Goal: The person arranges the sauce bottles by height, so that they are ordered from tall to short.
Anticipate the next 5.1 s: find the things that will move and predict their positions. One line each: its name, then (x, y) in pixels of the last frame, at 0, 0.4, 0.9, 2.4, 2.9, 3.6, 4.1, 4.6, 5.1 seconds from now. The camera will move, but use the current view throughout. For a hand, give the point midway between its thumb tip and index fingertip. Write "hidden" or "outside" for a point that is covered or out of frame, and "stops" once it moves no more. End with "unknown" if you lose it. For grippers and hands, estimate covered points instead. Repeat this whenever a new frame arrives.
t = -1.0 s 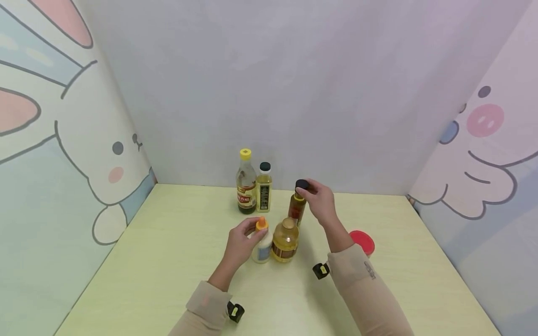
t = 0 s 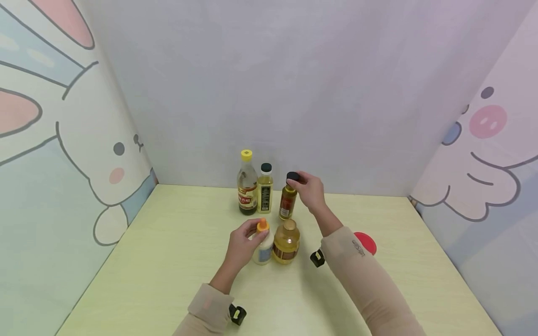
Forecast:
right hand: (291, 176) (288, 176) (282, 176) (281, 173) (285, 177) (297, 184) (306, 193) (319, 205) (332, 216)

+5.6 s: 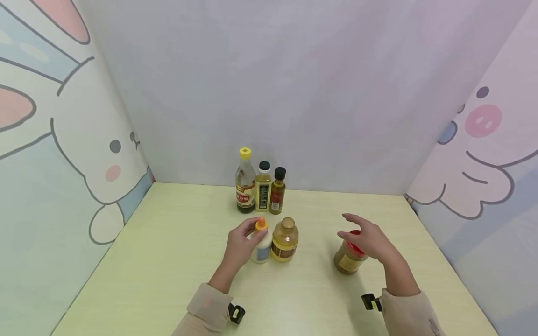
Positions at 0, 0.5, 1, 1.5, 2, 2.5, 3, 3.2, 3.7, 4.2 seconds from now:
white squeeze bottle with orange nozzle: (261, 243) (261, 243) (261, 243) (261, 243) (261, 242) (259, 233) (262, 219) (264, 214) (273, 208) (283, 204)
left hand: (264, 227) (264, 227) (264, 227) (264, 227) (264, 226) (259, 214) (261, 198) (264, 193) (274, 188) (285, 185)
right hand: (343, 227) (350, 239) (355, 242) stops

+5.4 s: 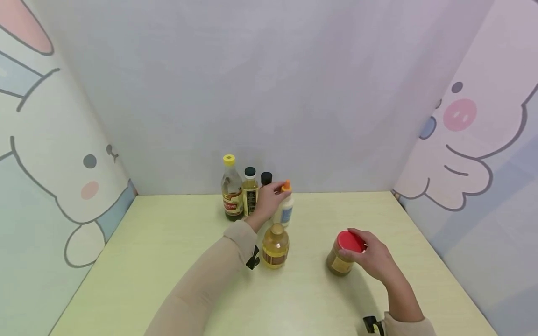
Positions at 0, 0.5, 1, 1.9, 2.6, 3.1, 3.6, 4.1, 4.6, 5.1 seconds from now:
left hand: (289, 188) (291, 187) (287, 184) (285, 187) (280, 198) (277, 209) (278, 220) (280, 231) stops

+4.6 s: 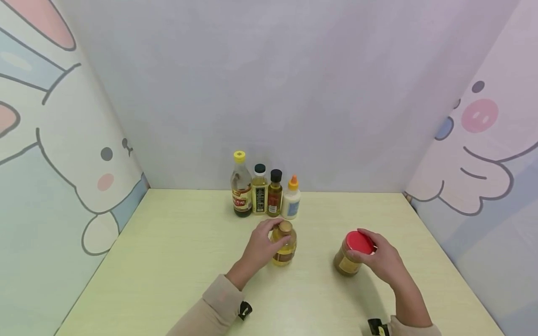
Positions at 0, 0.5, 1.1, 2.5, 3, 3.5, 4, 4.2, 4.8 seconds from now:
round golden oil bottle with gold cap: (283, 244) (283, 244) (286, 240) (299, 227) (305, 221) (310, 216) (313, 212) (313, 210) (313, 207)
left hand: (288, 232) (288, 231) (291, 228) (306, 214) (312, 209) (317, 203) (320, 199) (320, 197) (320, 194)

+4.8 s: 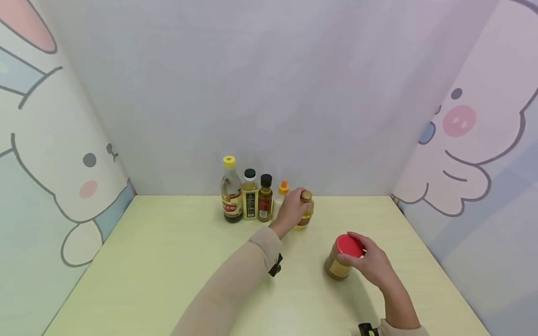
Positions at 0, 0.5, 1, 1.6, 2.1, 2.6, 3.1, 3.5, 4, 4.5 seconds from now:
brown sauce jar with red lid: (343, 258) (343, 258) (343, 258) (343, 257) (341, 249) (338, 236) (332, 224) (329, 218) (326, 214) hidden
right hand: (345, 248) (346, 248) (348, 249) (350, 247) (348, 237) (345, 223) (338, 212) (335, 206) (332, 202) unknown

